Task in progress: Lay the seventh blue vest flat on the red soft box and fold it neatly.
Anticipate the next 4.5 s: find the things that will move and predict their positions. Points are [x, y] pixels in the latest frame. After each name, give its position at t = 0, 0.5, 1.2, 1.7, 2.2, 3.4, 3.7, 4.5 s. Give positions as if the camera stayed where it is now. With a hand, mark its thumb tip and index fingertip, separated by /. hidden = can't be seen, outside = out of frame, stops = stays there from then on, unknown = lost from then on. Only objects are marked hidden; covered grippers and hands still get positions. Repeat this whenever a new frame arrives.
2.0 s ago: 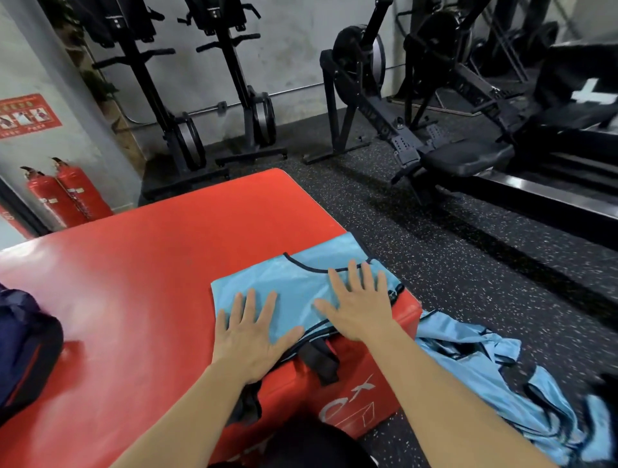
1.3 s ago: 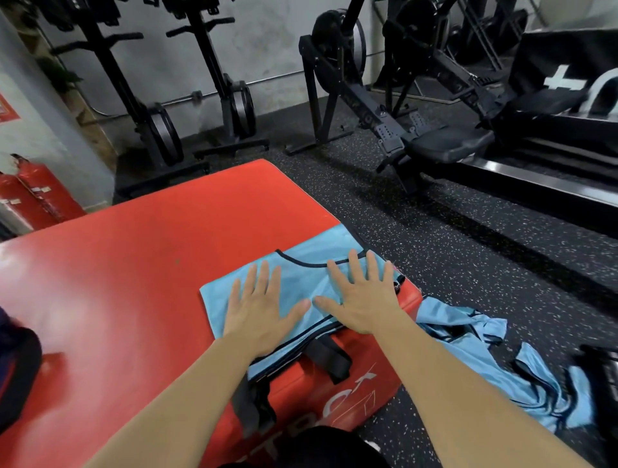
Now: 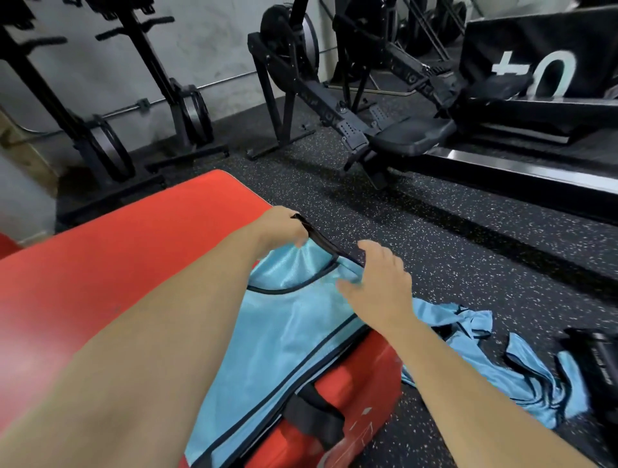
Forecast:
light blue vest with black trim: [280, 328] [227, 353] [212, 358] [189, 364] [208, 372] [224, 364] [195, 340] [205, 365]
left hand: [301, 243]/[303, 237] [200, 256]/[215, 252] [126, 357]/[156, 343] [128, 343]/[154, 318] [245, 405]/[202, 340] [169, 348]/[160, 344] [148, 318]/[138, 311] [148, 420]/[180, 383]
right hand: [337, 275]/[356, 240] [278, 306]/[280, 301] [191, 438]/[202, 432] [183, 375]/[211, 399] [232, 443]/[238, 364] [222, 337]/[224, 258] [213, 315]/[207, 280] [258, 297]/[242, 304]

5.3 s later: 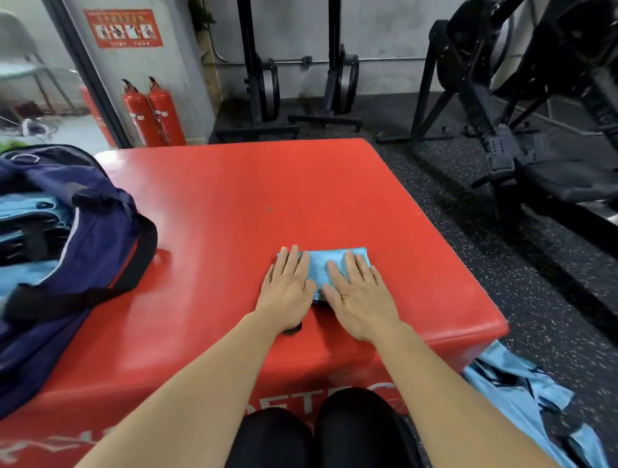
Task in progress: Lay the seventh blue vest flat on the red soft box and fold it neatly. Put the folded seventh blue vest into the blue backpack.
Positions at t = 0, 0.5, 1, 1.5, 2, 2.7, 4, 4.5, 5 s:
light blue vest with black trim: [323, 270] [324, 286] [272, 303] outside outside outside outside outside outside
left hand: [307, 278]/[304, 249] [299, 299]/[287, 293] [250, 323]/[252, 307] outside outside outside [8, 315]/[14, 251] [19, 252]/[5, 200] [19, 244]/[6, 202]
right hand: [325, 282]/[331, 259] [363, 284]/[379, 267] [309, 289]/[322, 300] [73, 275]/[59, 251] [18, 273]/[13, 257] [26, 285]/[16, 267] [44, 292]/[37, 255] [40, 298]/[21, 257] [38, 303]/[20, 258]

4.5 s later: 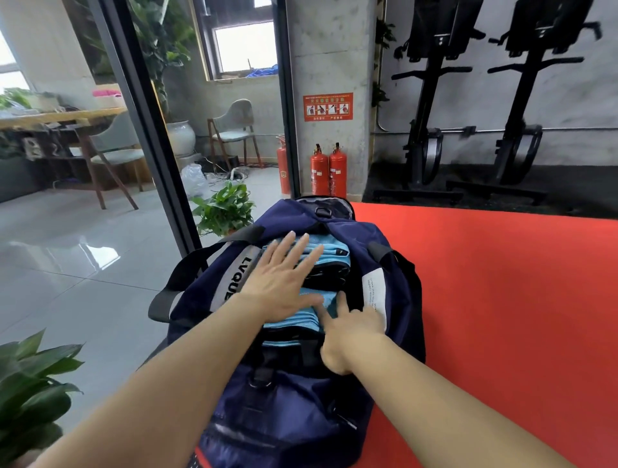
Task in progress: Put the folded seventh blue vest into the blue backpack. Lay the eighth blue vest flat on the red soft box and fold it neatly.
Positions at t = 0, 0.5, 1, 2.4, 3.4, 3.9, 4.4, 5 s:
left hand: [323, 291]/[321, 242] [307, 280]/[314, 243] [300, 269]/[292, 243] [516, 313]/[506, 258] unknown
right hand: [329, 340]/[314, 293] [327, 345]/[313, 294] [336, 270]/[326, 244] [505, 324]/[500, 263] unknown

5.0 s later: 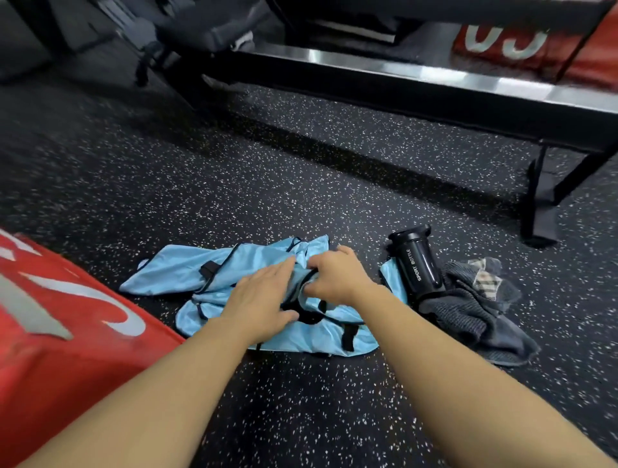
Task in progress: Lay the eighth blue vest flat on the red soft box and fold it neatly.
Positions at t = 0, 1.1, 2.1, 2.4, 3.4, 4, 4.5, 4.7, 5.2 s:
light blue vest with black trim: [295, 304] [183, 391] outside outside outside outside hidden outside outside
left hand: [300, 309]/[295, 250] outside unknown
right hand: [307, 283]/[314, 282] [2, 201]/[24, 137] unknown

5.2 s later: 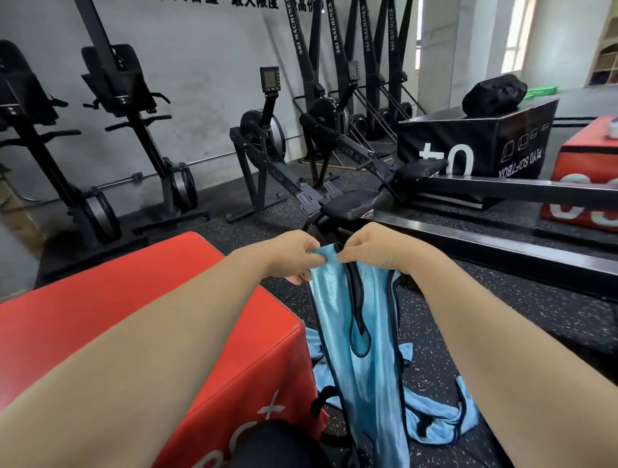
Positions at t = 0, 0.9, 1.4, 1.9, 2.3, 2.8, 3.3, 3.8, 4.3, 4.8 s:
light blue vest with black trim: [365, 365] [347, 266] [282, 231] [212, 272] [152, 293] [148, 328] [134, 334] [99, 354] [100, 362] [117, 357]
left hand: [325, 258]/[319, 267] [309, 195]/[287, 197] [212, 173]/[193, 190] [121, 228]/[92, 245] [12, 311]/outside outside [120, 361]/[111, 334] [37, 406]/[48, 360] [106, 430]/[88, 390] [121, 394]/[100, 371]
right hand: [336, 258]/[358, 263] [356, 199]/[372, 201] [262, 173]/[283, 177] [158, 220]/[183, 223] [30, 321]/[46, 327] outside [103, 405]/[139, 359] [50, 425]/[96, 395] [224, 348]/[238, 320] [200, 331]/[217, 314]

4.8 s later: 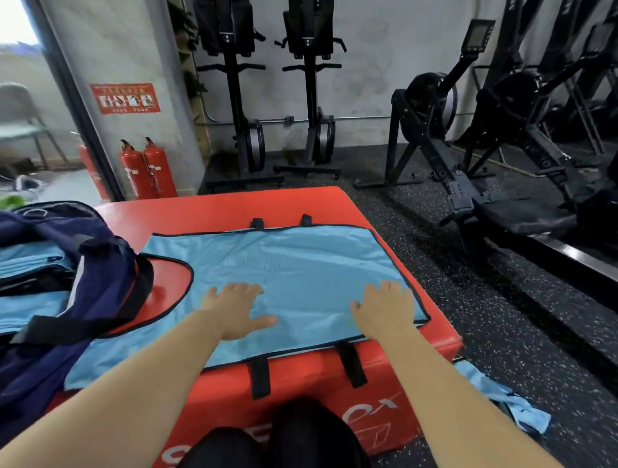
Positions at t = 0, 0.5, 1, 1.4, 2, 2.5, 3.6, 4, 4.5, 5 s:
light blue vest with black trim: [280, 285] [277, 284] [275, 289] [272, 292] [278, 296] [277, 298] [300, 285] [298, 285] [286, 289] [282, 288]
left hand: [279, 320]/[262, 289] [293, 344]/[280, 297] [294, 353]/[280, 301] [317, 326]/[310, 271] [315, 333]/[311, 272] [314, 328]/[312, 272] [280, 235]/[275, 230] [280, 231]/[273, 223] [254, 233]/[246, 220] [233, 229]/[234, 228]
right hand: [355, 297]/[370, 286] [323, 322]/[341, 292] [324, 329]/[342, 298] [322, 293]/[322, 274] [328, 250]/[333, 237] [342, 245]/[349, 242] [358, 233]/[355, 227] [367, 224]/[364, 216] [335, 229]/[330, 226] [341, 224]/[337, 224]

